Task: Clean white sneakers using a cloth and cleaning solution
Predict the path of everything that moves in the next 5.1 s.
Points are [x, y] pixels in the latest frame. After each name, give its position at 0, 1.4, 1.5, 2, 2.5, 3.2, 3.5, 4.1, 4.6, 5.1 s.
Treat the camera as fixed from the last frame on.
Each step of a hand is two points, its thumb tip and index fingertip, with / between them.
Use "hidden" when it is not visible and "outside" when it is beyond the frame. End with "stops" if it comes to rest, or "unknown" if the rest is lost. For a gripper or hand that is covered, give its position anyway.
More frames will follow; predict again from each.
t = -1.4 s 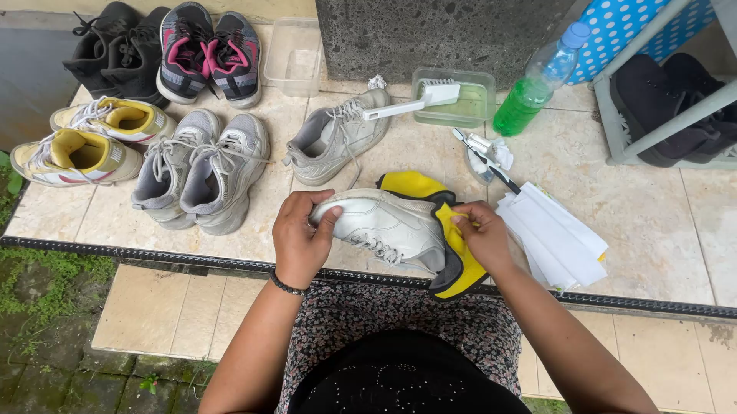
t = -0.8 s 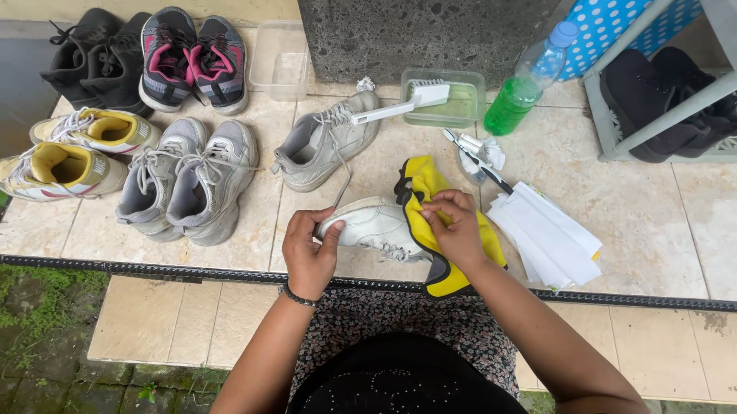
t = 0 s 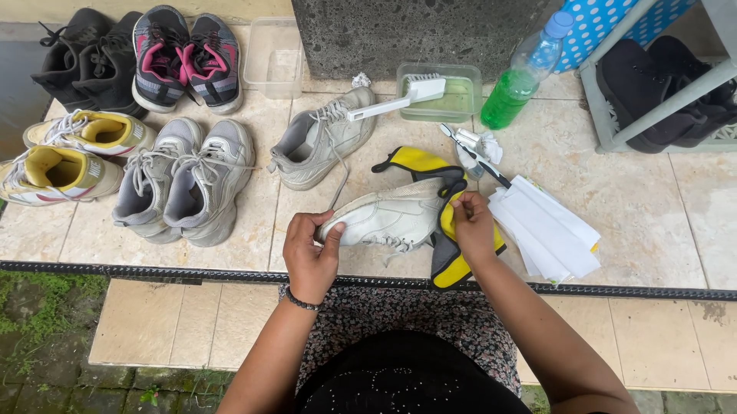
white sneaker: [386, 219] [380, 218] [380, 217] [366, 216] [407, 192] [403, 210] [394, 227] [392, 223] [379, 227] [367, 203]
yellow and grey cloth: [454, 224] [447, 222] [445, 220] [443, 224] [468, 197] [449, 166] [415, 165] [409, 165] [406, 180] [439, 221]
left hand: [340, 223]/[330, 220] [327, 224]/[317, 220] [322, 224]/[312, 218] [417, 236]/[420, 211] [411, 175]/[408, 175] [383, 166]/[383, 171] [377, 174]/[378, 178] [363, 181]/[365, 188] [410, 225]/[369, 173] [349, 188]/[330, 171]
right hand: [458, 201]/[455, 202] [437, 183]/[445, 193] [447, 184]/[452, 192] [446, 193]/[448, 199] [486, 180]/[483, 168] [447, 182]/[457, 176] [418, 189]/[425, 166] [420, 187]/[418, 170] [409, 218]/[416, 209] [441, 207]/[441, 206]

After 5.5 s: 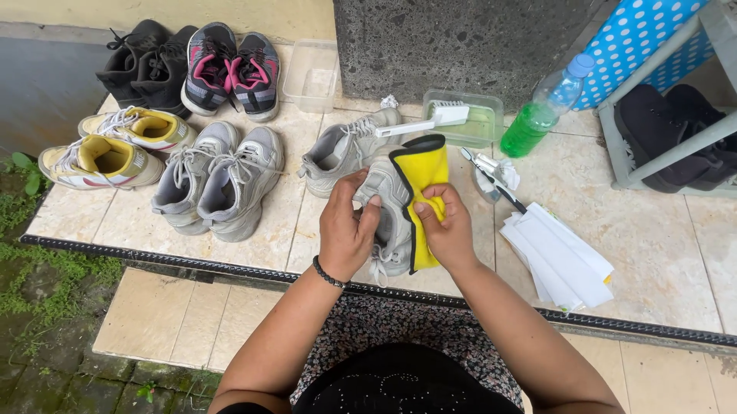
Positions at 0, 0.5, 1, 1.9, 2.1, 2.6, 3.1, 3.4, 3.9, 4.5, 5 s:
white sneaker: [389, 216] [395, 218] [387, 207] [389, 207] [388, 206] [386, 198] [392, 200] [377, 200] [371, 202] [372, 206] [372, 195]
yellow and grey cloth: [424, 195] [439, 194] [434, 223] [431, 217] [429, 220] [417, 216] [463, 195] [442, 227] [438, 216] [444, 218] [446, 214]
left hand: [375, 196]/[366, 182] [380, 199]/[373, 184] [368, 189]/[356, 178] [369, 188]/[359, 176] [382, 197]/[353, 174] [373, 183]/[353, 175] [365, 183]/[359, 165] [343, 185]/[333, 165] [329, 187]/[324, 164] [331, 190]/[328, 163] [335, 184]/[323, 163]
right hand: [422, 199]/[425, 194] [430, 186]/[435, 180] [433, 212]/[436, 202] [417, 215]/[433, 179] [421, 204]/[418, 208] [414, 238]/[413, 215] [474, 192]/[465, 179] [453, 215]/[445, 197] [446, 207]/[443, 215] [458, 205]/[456, 212] [458, 202]/[454, 198]

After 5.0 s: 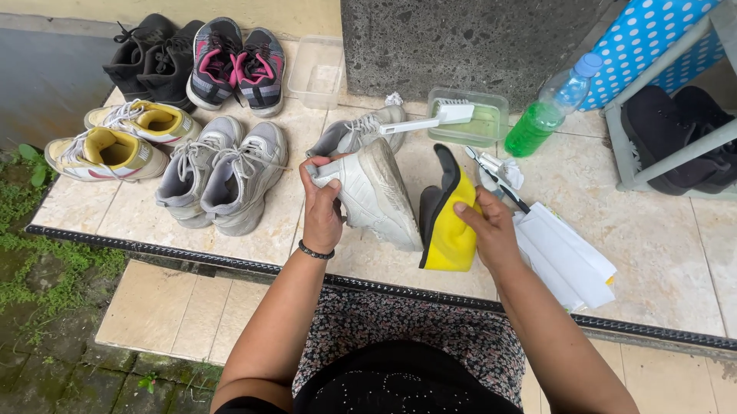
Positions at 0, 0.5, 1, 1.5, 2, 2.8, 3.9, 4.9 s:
white sneaker: [374, 195] [382, 186] [394, 187] [391, 191] [418, 225] [421, 224] [431, 226] [433, 216]
yellow and grey cloth: [448, 215] [423, 246] [437, 224] [422, 220] [435, 185] [444, 183] [467, 195] [492, 181]
left hand: [337, 184]/[325, 163] [373, 178]/[330, 167] [399, 173]/[374, 168] [417, 191]/[379, 186] [410, 205]/[397, 200] [416, 199]/[404, 189] [453, 199]/[442, 182] [439, 204]/[441, 178]
right hand: [460, 204]/[457, 199] [436, 235]/[441, 229] [424, 235]/[430, 215] [418, 213]/[415, 201] [429, 189]/[428, 161] [458, 168]/[444, 172] [470, 185]/[469, 175] [515, 165]/[514, 157]

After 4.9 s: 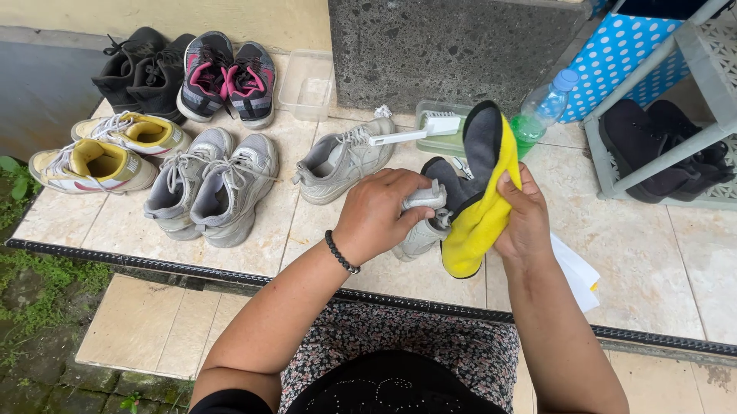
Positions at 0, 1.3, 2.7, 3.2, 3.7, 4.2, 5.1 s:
white sneaker: [421, 224] [386, 210] [378, 225] [388, 235] stops
yellow and grey cloth: [478, 190] [439, 216] [436, 228] [437, 243] [438, 240] [438, 238] [447, 222]
left hand: [427, 212]/[428, 187] [380, 181]/[359, 173] [377, 192]/[357, 187] [375, 218]/[356, 212] [377, 262]/[360, 252] [363, 273]/[357, 248] [368, 276]/[359, 265]
right hand: [499, 174]/[499, 167] [446, 210]/[438, 202] [400, 233]/[397, 221] [424, 235]/[423, 224] [437, 214]/[439, 199] [440, 210]/[428, 196] [444, 177]/[426, 172]

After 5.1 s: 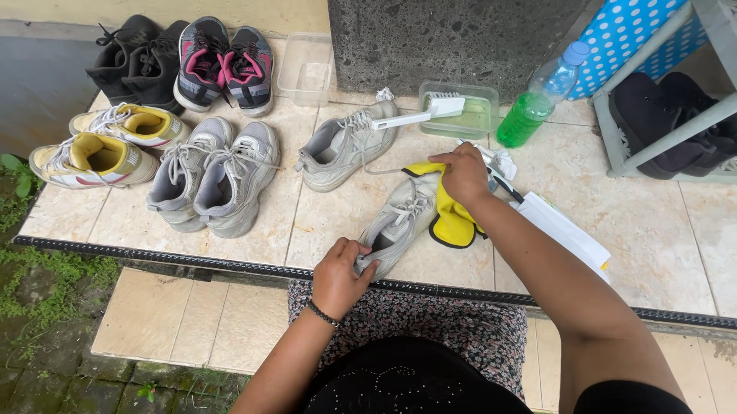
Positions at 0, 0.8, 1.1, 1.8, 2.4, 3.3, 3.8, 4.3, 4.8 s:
white sneaker: [397, 227] [396, 229] [407, 219] stops
yellow and grey cloth: [453, 209] [445, 214] [445, 238] [447, 232] [446, 246] [456, 278] [467, 241] [455, 264] [455, 245]
left hand: [375, 265]/[366, 255] [376, 263]/[363, 253] [398, 265]/[384, 257] [410, 270]/[396, 259] [412, 270]/[396, 257] [412, 272]/[396, 256] [419, 272]/[402, 255] stops
right hand: [449, 164]/[431, 159] [443, 200]/[437, 194] [452, 204]/[451, 187] [434, 211]/[424, 202] [438, 214]/[433, 204] [463, 244]/[455, 239] [479, 194]/[481, 188] [451, 242]/[434, 236] [432, 230]/[420, 217]

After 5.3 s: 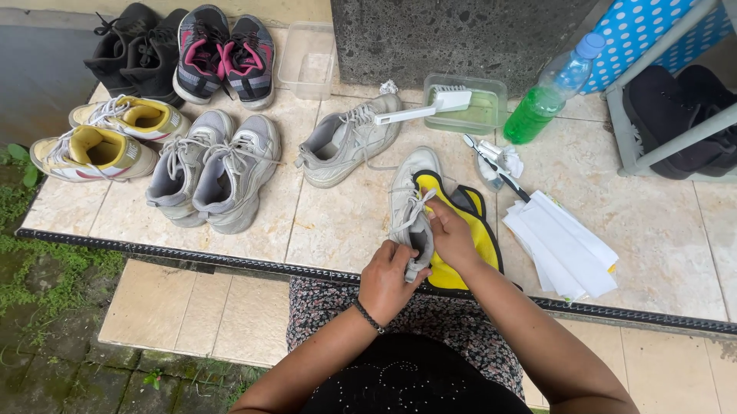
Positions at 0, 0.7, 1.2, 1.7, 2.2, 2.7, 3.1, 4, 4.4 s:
white sneaker: [411, 209] [418, 206] [422, 217] [422, 217] [425, 213] [437, 225] [436, 216] [438, 216] [437, 224]
yellow and grey cloth: [463, 239] [464, 244] [434, 212] [350, 176] [346, 146] [380, 201] [358, 193] [380, 195] [383, 191]
left hand: [425, 270]/[413, 255] [428, 268]/[414, 253] [436, 246]/[390, 166] [326, 112]/[307, 117] [317, 88]/[317, 119] [426, 225]/[427, 203] [327, 181]/[335, 171] [424, 152]/[413, 143] [425, 188]/[429, 173]
right hand: [430, 210]/[424, 198] [445, 215]/[436, 209] [445, 188]/[425, 184] [433, 186]/[437, 163] [449, 214]/[448, 185] [453, 214]/[456, 188] [465, 215]/[471, 201] [464, 212]/[470, 198] [461, 216]/[465, 198]

